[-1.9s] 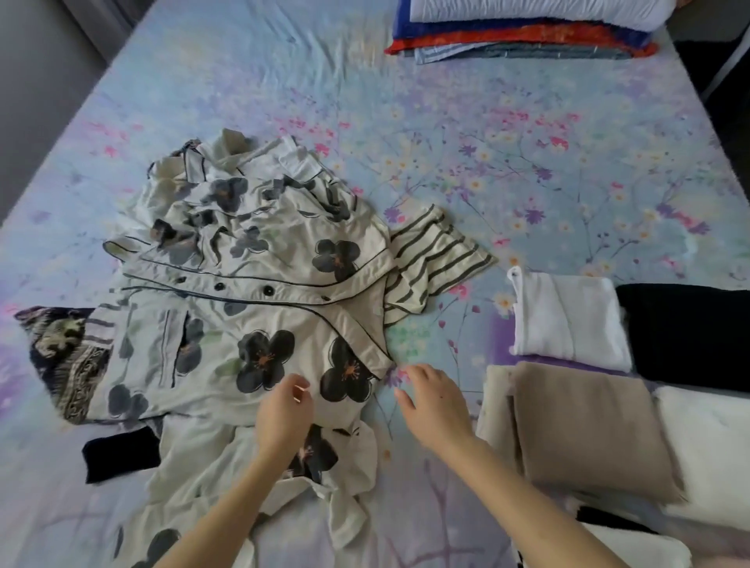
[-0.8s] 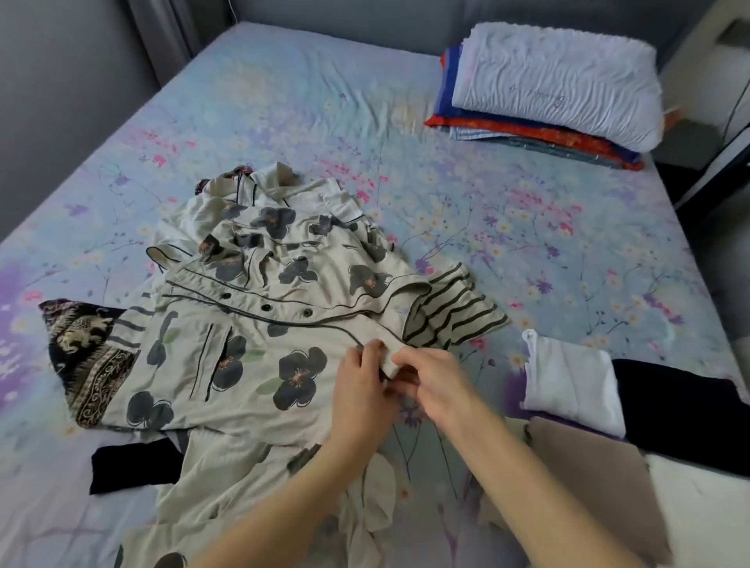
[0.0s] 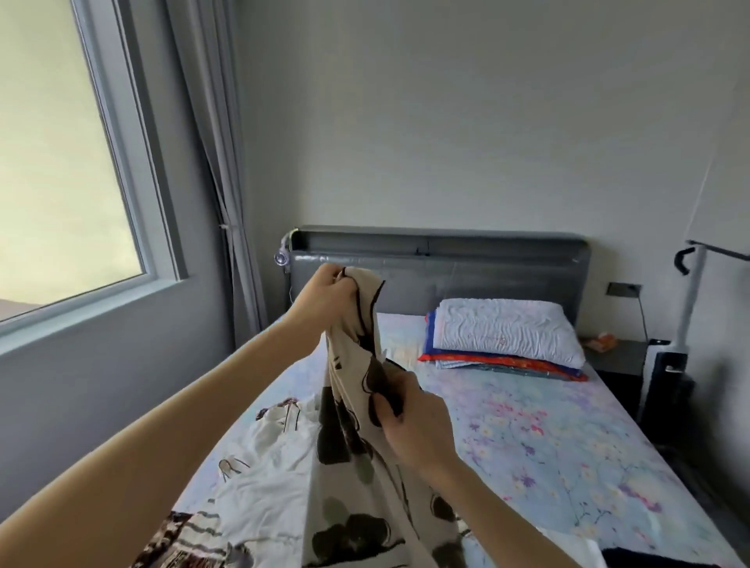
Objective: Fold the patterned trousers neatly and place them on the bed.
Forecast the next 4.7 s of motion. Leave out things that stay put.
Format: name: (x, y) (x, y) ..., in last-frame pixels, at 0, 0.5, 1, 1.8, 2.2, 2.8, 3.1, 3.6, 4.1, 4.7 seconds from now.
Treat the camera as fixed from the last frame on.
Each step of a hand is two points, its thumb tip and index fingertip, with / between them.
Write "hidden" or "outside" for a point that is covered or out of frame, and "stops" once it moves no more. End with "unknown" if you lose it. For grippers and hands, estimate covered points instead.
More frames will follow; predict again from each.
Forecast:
cream pajama shirt with black flowers: (369, 480) (402, 464) (419, 507) (429, 555) outside outside outside outside outside outside
left hand: (347, 282)/(353, 285) (346, 272)/(345, 265) (307, 328)/(300, 334) (362, 351)/(334, 382) (412, 396)/(406, 424) (389, 387)/(399, 396) (359, 456)/(348, 415) (358, 438)/(399, 409) (362, 458)/(390, 477) outside
right hand: (371, 387)/(377, 378) (496, 364)/(508, 376) (517, 365)/(532, 352) (530, 415)/(530, 409) (408, 402)/(403, 414) (393, 385)/(409, 396) (432, 320)/(453, 350) (457, 301)/(470, 329) (435, 328)/(461, 357) (445, 336)/(472, 362)

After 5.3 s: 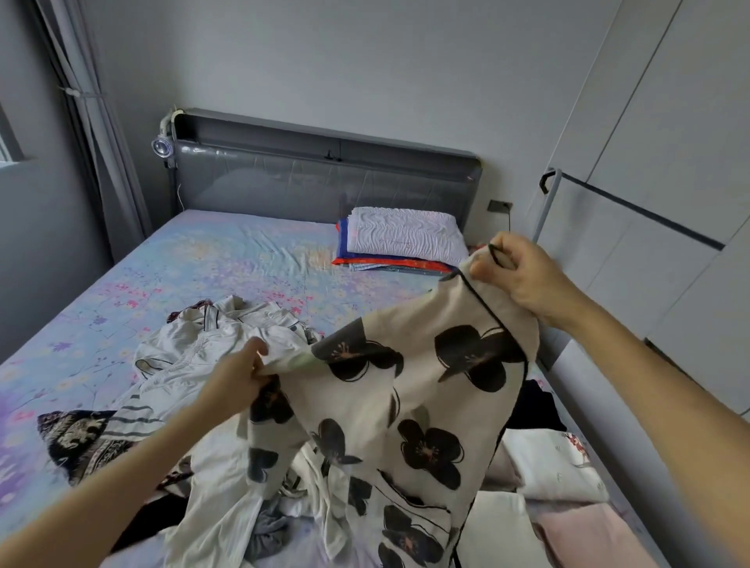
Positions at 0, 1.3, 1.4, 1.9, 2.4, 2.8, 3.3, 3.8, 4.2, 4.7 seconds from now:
cream pajama shirt with black flowers: (404, 410) (344, 343) (339, 382) (336, 471) (315, 457) (324, 408) (368, 386) (369, 445) (366, 473) (373, 486)
left hand: (259, 376)/(263, 365) (243, 324)/(247, 321) (240, 365)/(242, 363) (241, 443)/(247, 444) (212, 394)/(221, 395) (291, 348)/(296, 353) (328, 336)/(339, 342) (323, 452)/(333, 443) (326, 527)/(343, 523) (354, 548)/(371, 540)
right hand: (464, 261)/(484, 264) (415, 355)/(421, 351) (408, 403)/(411, 400) (398, 512)/(381, 519) (297, 441)/(288, 430) (268, 392)/(268, 368) (386, 347)/(380, 339) (399, 441)/(395, 438) outside (419, 563)/(395, 557)

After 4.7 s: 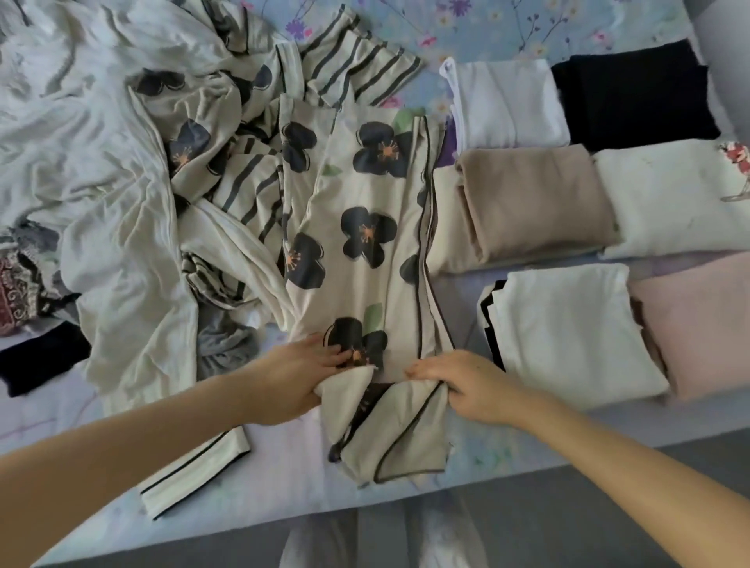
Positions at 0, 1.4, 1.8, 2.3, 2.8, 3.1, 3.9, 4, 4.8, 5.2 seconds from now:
cream pajama shirt with black flowers: (363, 287) (359, 286) (369, 401) (370, 365) (369, 343) (444, 310) (646, 215) (626, 190) (549, 196) (490, 196)
left hand: (335, 386)/(365, 361) (327, 385)/(345, 341) (323, 449)/(330, 429) (314, 362)/(281, 384) (328, 351)/(336, 347) (422, 250)/(439, 272) (708, 116)/(669, 131) (664, 98)/(635, 111) (537, 127)/(508, 123) (472, 119)/(463, 129)
right hand: (440, 380)/(404, 372) (421, 366)/(398, 345) (433, 430)/(432, 431) (415, 336)/(454, 308) (429, 348)/(436, 334) (561, 305)/(572, 292) outside outside (719, 128)/(713, 126) (640, 156)/(635, 128)

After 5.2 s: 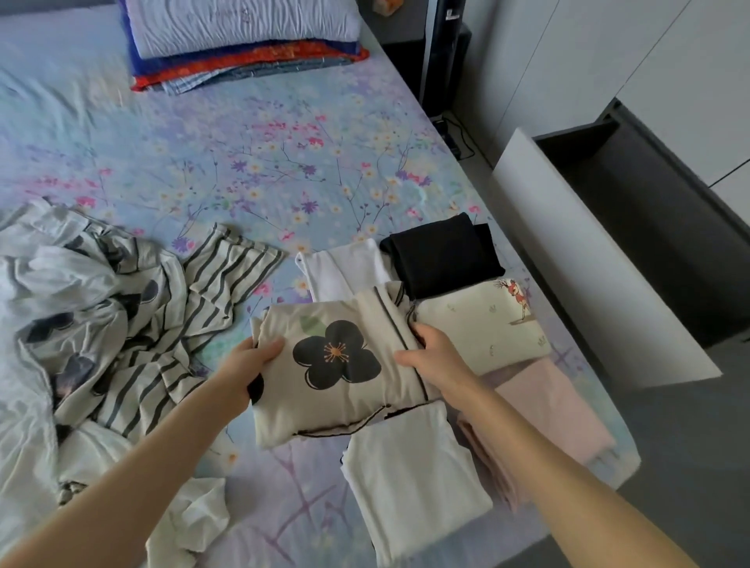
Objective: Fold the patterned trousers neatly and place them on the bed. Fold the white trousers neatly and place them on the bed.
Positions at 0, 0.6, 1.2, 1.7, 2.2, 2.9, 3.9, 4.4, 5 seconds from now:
cream pajama shirt with black flowers: (337, 363) (335, 243) (331, 226) (353, 210) stops
white trousers with black trim: (26, 392) (26, 392) (26, 392) (26, 392) outside hidden hidden hidden hidden
left hand: (284, 342)/(285, 342) (289, 218)/(287, 217) (275, 246)/(265, 235) (128, 378)/(119, 359) (16, 408)/(28, 423) outside unknown
right hand: (393, 356)/(394, 329) (375, 219)/(382, 203) (341, 233)/(342, 224) (190, 328)/(196, 317) (91, 375)/(103, 356) outside unknown

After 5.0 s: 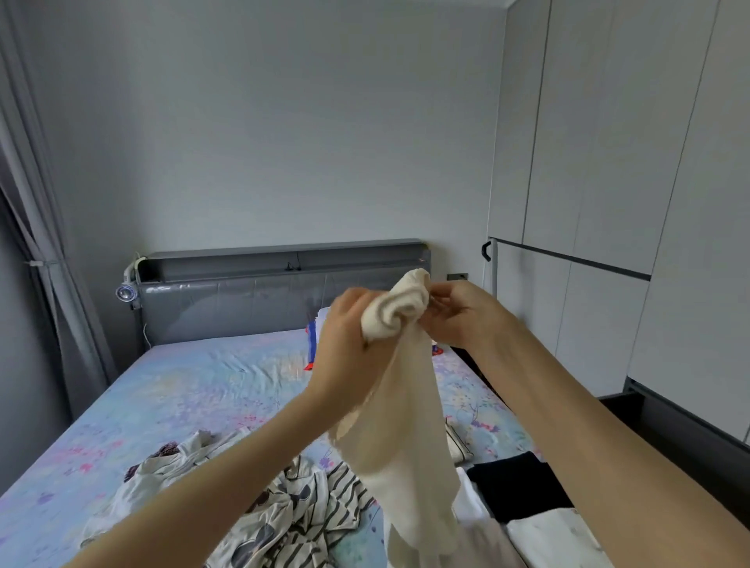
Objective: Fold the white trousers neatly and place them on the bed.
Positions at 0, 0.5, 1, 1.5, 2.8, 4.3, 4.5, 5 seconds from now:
white trousers with black trim: (404, 433) (365, 425) (335, 414) (366, 395) (364, 358) (357, 404) (372, 408) (362, 416)
left hand: (398, 315)/(403, 303) (381, 237)/(377, 251) (312, 251)/(315, 264) (288, 271)/(291, 278) (274, 231)/(287, 253) (199, 312)/(205, 316) (270, 367)/(269, 382) (269, 407)/(284, 431)
right hand: (413, 294)/(408, 291) (394, 353)/(337, 317) (365, 341)/(358, 357) (356, 283)/(392, 289) (319, 210)/(330, 171) (364, 284)/(345, 306) (355, 268)/(337, 286) (378, 297)/(362, 307)

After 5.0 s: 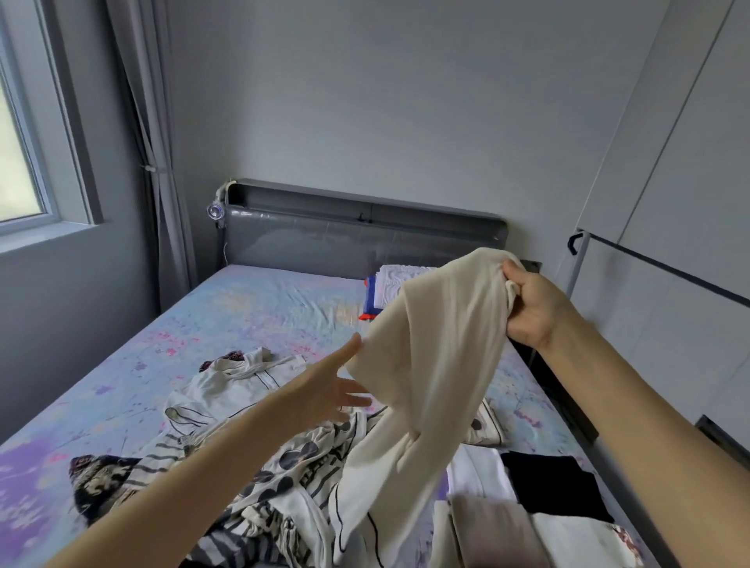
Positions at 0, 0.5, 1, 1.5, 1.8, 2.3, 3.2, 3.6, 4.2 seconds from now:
white trousers with black trim: (434, 375) (435, 389) (442, 399) (430, 390) (420, 404) (426, 438) (422, 406) (419, 346) (389, 528)
left hand: (365, 342)/(369, 367) (357, 345)/(361, 339) (377, 332)/(383, 338) (371, 284)/(373, 301) (364, 267)/(345, 299) (365, 316)/(373, 331) (379, 309)/(374, 313) (381, 268)/(385, 269) (347, 546)/(337, 540)
right hand: (496, 262)/(477, 269) (481, 270)/(463, 280) (509, 286)/(493, 295) (491, 346)/(477, 352) (513, 315)/(498, 323) (498, 343)/(483, 348) (505, 346)/(491, 342) (475, 292)/(469, 291) (438, 567)/(436, 562)

